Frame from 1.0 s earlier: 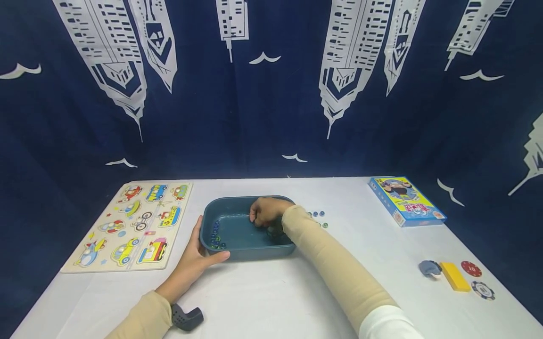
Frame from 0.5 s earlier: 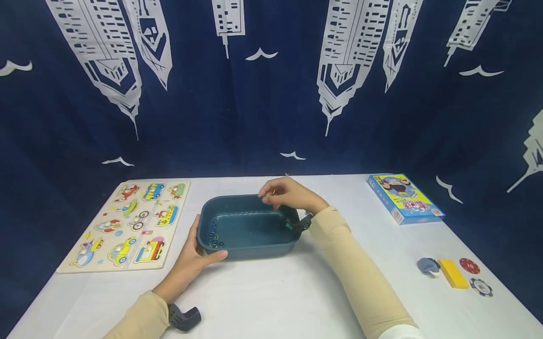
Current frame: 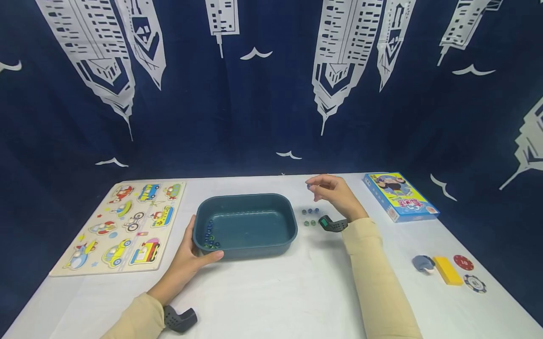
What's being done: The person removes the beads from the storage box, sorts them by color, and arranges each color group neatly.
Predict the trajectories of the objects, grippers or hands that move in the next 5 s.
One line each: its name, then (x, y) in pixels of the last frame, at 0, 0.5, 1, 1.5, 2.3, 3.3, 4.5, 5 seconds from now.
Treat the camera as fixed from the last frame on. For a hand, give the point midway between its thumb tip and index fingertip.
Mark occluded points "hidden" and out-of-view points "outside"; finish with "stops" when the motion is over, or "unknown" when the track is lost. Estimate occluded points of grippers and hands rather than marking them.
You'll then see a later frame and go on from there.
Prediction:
blue glass bead: (309, 186) (323, 202) (323, 209) stops
right hand: (313, 187) (330, 202) (331, 209) (330, 201) (273, 208) (246, 248) (230, 246) (256, 226)

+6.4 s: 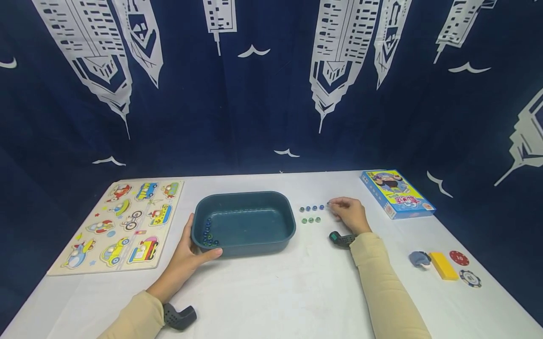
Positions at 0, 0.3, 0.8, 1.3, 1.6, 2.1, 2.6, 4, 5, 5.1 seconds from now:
blue-green glass bead: hidden hidden hidden hidden hidden hidden hidden (301, 175) (334, 205) (334, 205)
right hand: (336, 205) (335, 206) (338, 187) (278, 190) (241, 206) (217, 218) (217, 222) (307, 179) (341, 204) (340, 205)

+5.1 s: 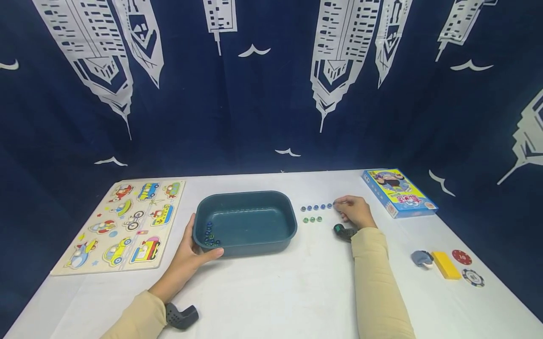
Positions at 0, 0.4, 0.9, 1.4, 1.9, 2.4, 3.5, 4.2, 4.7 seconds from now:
blue glass bead: hidden hidden hidden hidden hidden hidden (253, 190) (323, 173) (342, 197)
right hand: (342, 204) (344, 196) (311, 183) (256, 202) (221, 218) (216, 225) (260, 193) (328, 175) (348, 195)

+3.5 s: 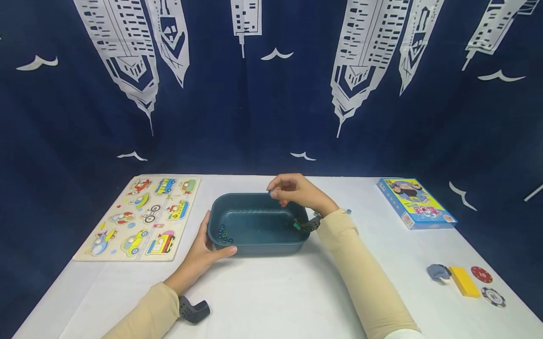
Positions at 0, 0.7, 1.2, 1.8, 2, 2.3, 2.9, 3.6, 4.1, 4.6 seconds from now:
blue glass bead: (270, 191) (340, 178) (358, 203) (355, 211) stops
right hand: (276, 195) (345, 181) (364, 203) (361, 212) (363, 206) (359, 189) (312, 191) (254, 238) (250, 245) (239, 243)

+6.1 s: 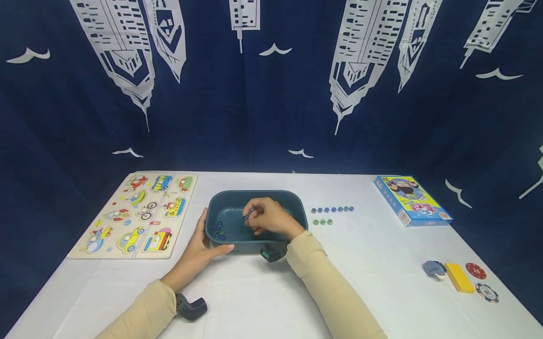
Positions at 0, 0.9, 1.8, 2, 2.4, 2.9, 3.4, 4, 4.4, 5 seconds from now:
blue glass bead: (246, 217) (352, 178) (358, 208) stops
right hand: (252, 221) (355, 179) (365, 208) (365, 207) (364, 193) (321, 188) (263, 221) (238, 243) (240, 243) (259, 225)

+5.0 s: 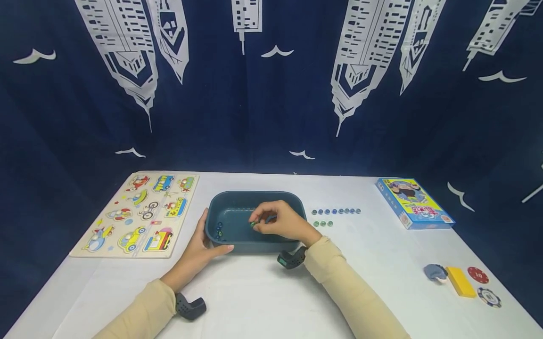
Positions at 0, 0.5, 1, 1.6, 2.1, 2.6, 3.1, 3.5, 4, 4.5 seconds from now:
green glass bead: (253, 224) (308, 201) (338, 213) (338, 223) (337, 223) (337, 223) (337, 223) (337, 223) (337, 223) hidden
green glass bead: hidden hidden hidden hidden hidden hidden hidden hidden (247, 231) (289, 208)
right hand: (259, 225) (313, 205) (344, 214) (345, 224) (330, 205) (270, 227) (245, 242) (243, 247) (252, 229) (294, 210)

